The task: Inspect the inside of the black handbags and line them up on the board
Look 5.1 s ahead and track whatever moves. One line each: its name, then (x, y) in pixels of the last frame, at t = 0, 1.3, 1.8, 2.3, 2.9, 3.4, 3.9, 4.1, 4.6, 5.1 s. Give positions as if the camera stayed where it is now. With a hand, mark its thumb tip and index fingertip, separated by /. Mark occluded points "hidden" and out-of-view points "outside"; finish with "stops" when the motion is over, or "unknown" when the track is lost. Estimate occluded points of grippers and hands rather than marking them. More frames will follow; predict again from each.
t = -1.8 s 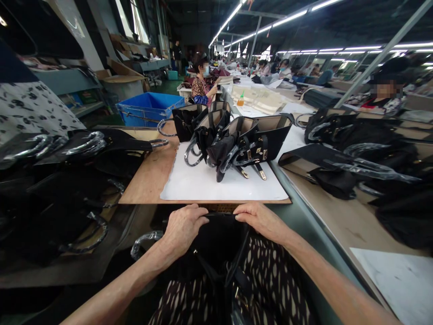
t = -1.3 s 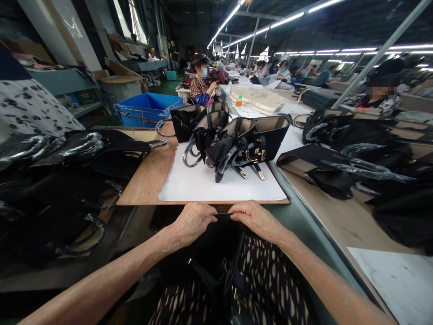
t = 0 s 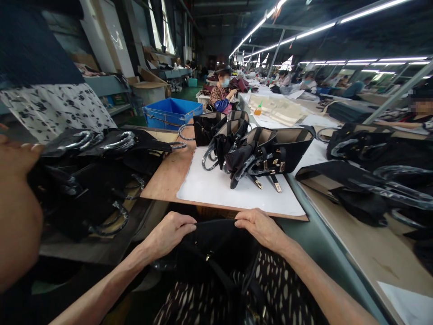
black handbag with wrapped handles: (215, 257) (218, 225) (214, 238) (221, 243) (220, 245) (222, 244) (224, 246) (223, 243) (220, 239) (220, 238)
left hand: (194, 225)/(196, 235) (194, 226)/(194, 207) (195, 229)/(195, 223) (198, 225)/(196, 228) (206, 235)/(207, 243) (206, 242)/(206, 252) (206, 247)/(206, 252) (204, 244)/(204, 243) (203, 221)/(200, 227) (202, 214)/(199, 216)
right hand: (237, 221)/(242, 232) (241, 238)/(219, 239) unknown

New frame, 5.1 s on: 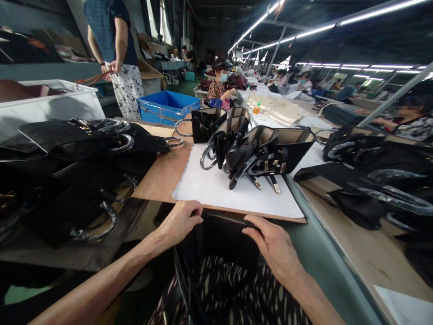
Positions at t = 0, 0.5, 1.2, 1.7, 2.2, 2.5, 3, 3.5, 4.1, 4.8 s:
black handbag with wrapped handles: (220, 246) (221, 243) (215, 243) (209, 245) (207, 246) (209, 246) (243, 260) (233, 277) (235, 276) (230, 272)
left hand: (200, 219)/(197, 221) (202, 218)/(199, 222) (202, 217)/(201, 222) (201, 217)/(201, 216) (197, 217)/(205, 209) (202, 209)/(201, 200) (222, 253)/(216, 200) (214, 237)/(228, 234) (226, 232)/(224, 233) (224, 228)/(224, 233)
right hand: (245, 228)/(242, 219) (245, 223)/(241, 225) (226, 218)/(228, 224) (211, 214)/(210, 220) (209, 217)/(209, 220) (214, 226)/(213, 224) (263, 233)/(266, 235) (252, 255)/(253, 257) (251, 254)/(265, 257) (238, 233)/(241, 237)

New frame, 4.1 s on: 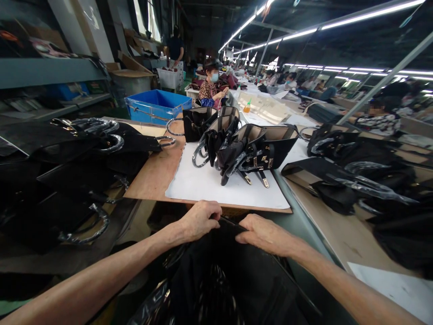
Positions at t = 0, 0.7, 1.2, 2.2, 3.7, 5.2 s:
black handbag with wrapped handles: (227, 262) (223, 260) (223, 260) (223, 260) (217, 261) (216, 264)
left hand: (218, 223)/(216, 225) (217, 221)/(217, 225) (216, 220)/(224, 214) (210, 237)/(209, 232) (215, 235)/(213, 226) (202, 225)/(202, 230)
right hand: (241, 241)/(253, 243) (230, 225)/(232, 228) (226, 226)/(225, 220) (230, 225)/(240, 230) (220, 224)/(217, 226) (213, 227)/(212, 225)

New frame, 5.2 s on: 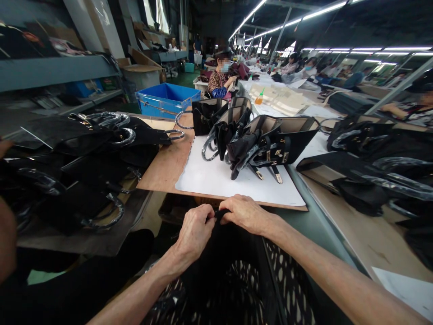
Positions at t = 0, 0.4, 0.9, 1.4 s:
left hand: (212, 218)/(212, 223) (212, 220)/(213, 214) (197, 231)/(198, 227) (197, 229)/(200, 235)

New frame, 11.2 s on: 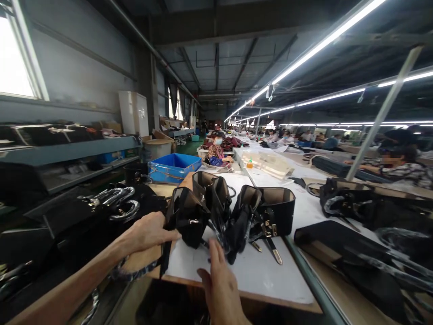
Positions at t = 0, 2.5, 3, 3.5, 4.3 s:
black handbag with wrapped handles: (186, 221) (200, 200) stops
black handbag with wrapped handles: (71, 215) hidden outside outside outside

